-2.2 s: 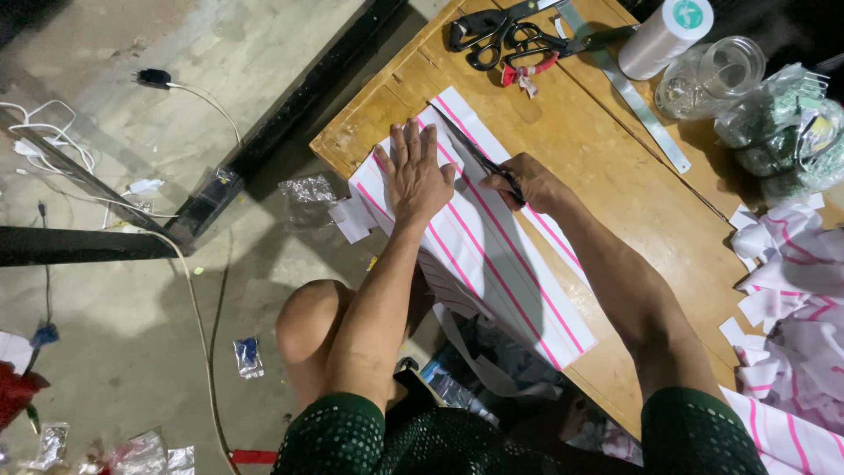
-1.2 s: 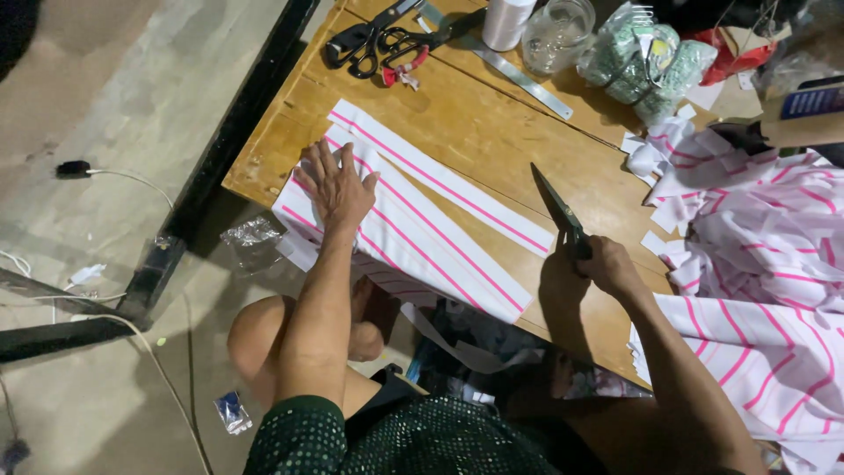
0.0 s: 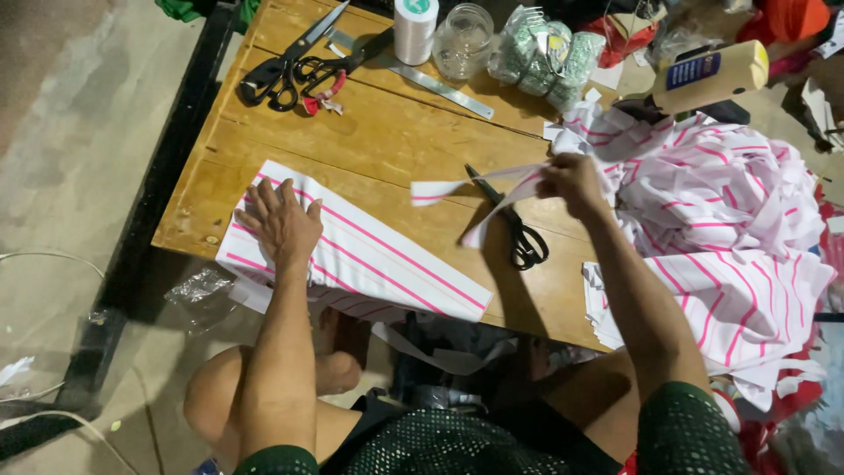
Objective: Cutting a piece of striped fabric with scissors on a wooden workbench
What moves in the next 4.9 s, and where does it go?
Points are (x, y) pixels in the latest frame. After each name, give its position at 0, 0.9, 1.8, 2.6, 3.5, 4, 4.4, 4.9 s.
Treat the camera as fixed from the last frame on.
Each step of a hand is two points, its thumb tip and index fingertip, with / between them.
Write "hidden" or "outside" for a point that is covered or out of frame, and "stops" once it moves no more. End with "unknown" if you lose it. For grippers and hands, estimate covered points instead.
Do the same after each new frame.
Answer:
black-handled tailor's scissors: (508, 214) (508, 214) (508, 214) (509, 218) (560, 264) (546, 276) (547, 276) (542, 270)
white fabric panel with pink stripes: (353, 255) (365, 240) (358, 222) (368, 221) stops
left hand: (318, 205)/(289, 186) (323, 187)/(285, 167) (354, 166)/(330, 168) (475, 273)/(443, 230) stops
right hand: (540, 168)/(541, 166) (466, 290)/(469, 252) (478, 266)/(466, 230) (527, 256)/(533, 241) (569, 299)/(577, 301) (570, 304)/(584, 303) (574, 302)/(585, 303) (567, 298)/(578, 297)

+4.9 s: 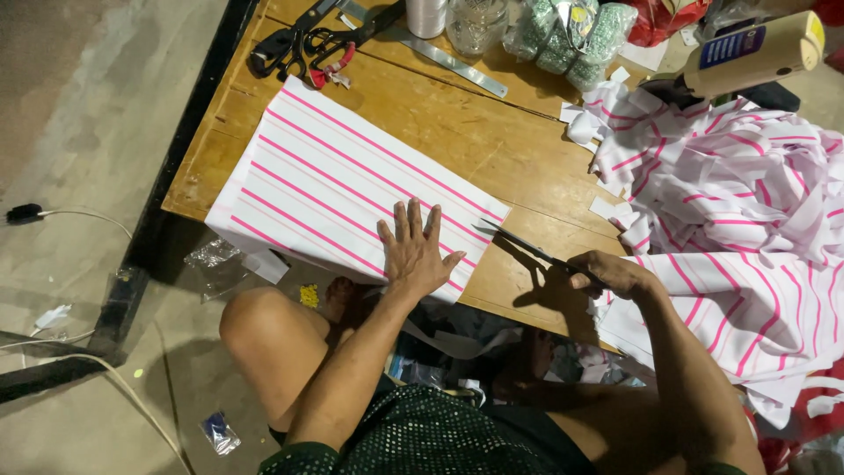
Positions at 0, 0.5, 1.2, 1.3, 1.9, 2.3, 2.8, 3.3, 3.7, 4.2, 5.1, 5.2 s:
black-handled tailor's scissors: (541, 255) (534, 247) (535, 251) (534, 250) (523, 242) (525, 244) (511, 237) (501, 230) (499, 228) (490, 222) (471, 209) (469, 208)
right hand: (565, 285)/(578, 286) (554, 277)/(571, 279) (558, 276)/(573, 283) (555, 277)/(571, 283) (541, 269)/(557, 274) (548, 268)/(561, 278) (523, 264)/(540, 268) (518, 259)/(535, 264) (516, 257)/(533, 263) (510, 248)/(525, 256) (491, 235)/(506, 241) (492, 233)/(507, 241)

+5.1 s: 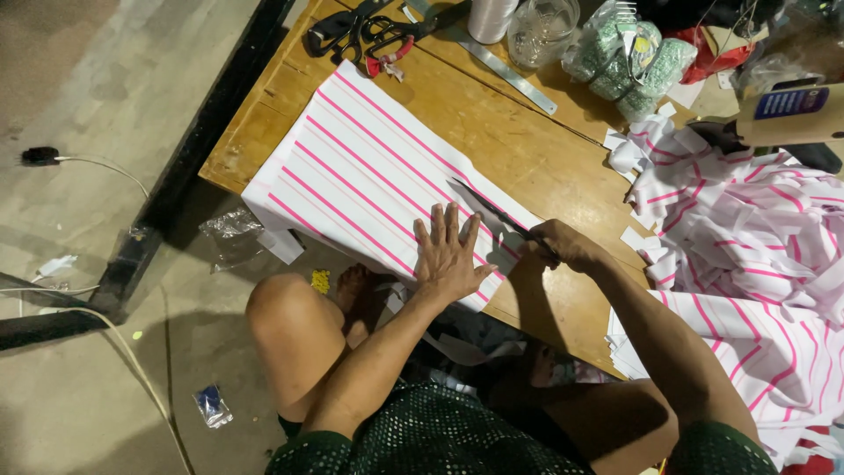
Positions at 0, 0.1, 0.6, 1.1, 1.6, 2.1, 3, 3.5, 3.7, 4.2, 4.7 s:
black-handled tailor's scissors: (508, 220) (507, 220) (496, 212) (484, 203) (471, 192) (485, 210) (477, 198) (471, 195) (470, 194) (460, 184) (449, 175)
white fabric panel with pink stripes: (392, 187) (392, 187) (392, 187) (390, 188) (391, 190) (404, 203) stops
left hand: (496, 269)/(477, 216) (495, 269)/(476, 216) (496, 269)/(477, 216) (496, 269)/(475, 219) (494, 271)/(473, 235) (451, 222)/(429, 184) (409, 185)/(370, 144) stops
right hand: (523, 249)/(536, 257) (524, 247)/(538, 257) (506, 240)/(525, 248) (493, 233)/(514, 239) (479, 219)/(501, 229) (495, 237)/(513, 247) (481, 228)/(507, 238) (476, 226)/(499, 232) (477, 223)/(497, 231) (466, 210)/(486, 220) (453, 201)/(473, 210)

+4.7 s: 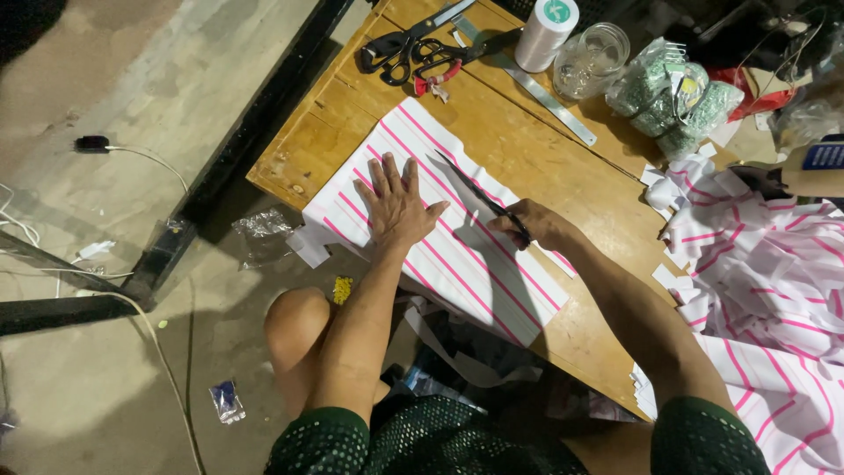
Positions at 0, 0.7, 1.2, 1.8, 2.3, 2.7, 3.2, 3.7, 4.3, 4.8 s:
black-handled tailor's scissors: (485, 198) (479, 192) (470, 186) (462, 174) (450, 164) (446, 157) (441, 150) (441, 146) (527, 268) (529, 275)
right hand: (487, 225)/(507, 235) (486, 218)/(500, 228) (474, 211)/(491, 223) (465, 202)/(482, 212) (454, 189)/(470, 201) (447, 181)/(466, 190) (443, 170)/(460, 178) (445, 169)/(459, 180) (558, 302)/(561, 299) (554, 322)/(555, 299)

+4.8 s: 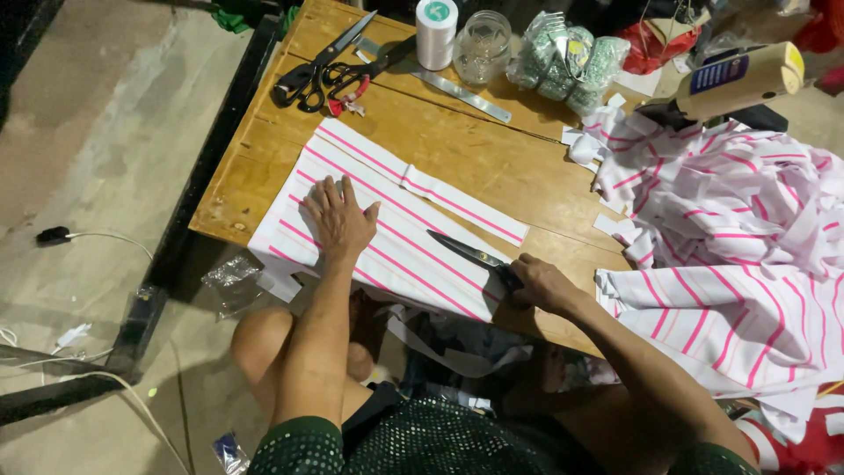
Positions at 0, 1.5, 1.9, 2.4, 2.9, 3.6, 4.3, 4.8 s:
black-handled tailor's scissors: (485, 259) (485, 261) (488, 260) (490, 253) (490, 218) (490, 219) (540, 240) (572, 280)
white fabric panel with pink stripes: (382, 235) (383, 232) (384, 233) (385, 235) (379, 213) stops
narrow white strip with pink stripe: (422, 182) (612, 182) hidden hidden hidden hidden hidden hidden
left hand: (377, 205)/(345, 177) (370, 202)/(344, 185) (360, 198)/(342, 198) (362, 221)/(341, 195) (362, 184)/(335, 160) (422, 227)/(377, 191) (466, 260)/(419, 220) (466, 258)/(419, 221)
right hand: (518, 296)/(515, 275) (600, 179)/(611, 163) (510, 302)/(508, 282) (500, 301)/(487, 272) (505, 263)/(496, 236) (518, 256)/(520, 238) (568, 274)/(562, 274) (592, 305)/(610, 314)

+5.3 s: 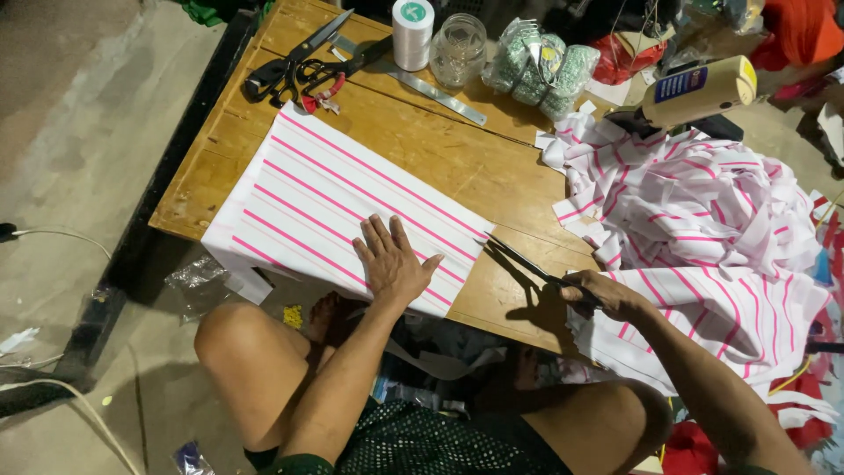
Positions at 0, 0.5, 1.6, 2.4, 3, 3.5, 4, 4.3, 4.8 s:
black-handled tailor's scissors: (539, 272) (525, 264) (516, 260) (500, 252) (488, 246) (476, 240) (466, 233) (461, 230) (455, 225)
right hand: (554, 293)/(572, 303) (543, 286)/(559, 292) (531, 284)/(546, 291) (514, 276)/(531, 285) (505, 270)/(520, 278) (495, 264)/(508, 274) (481, 257)/(499, 264) (469, 250)/(491, 259) (465, 249)/(486, 255)

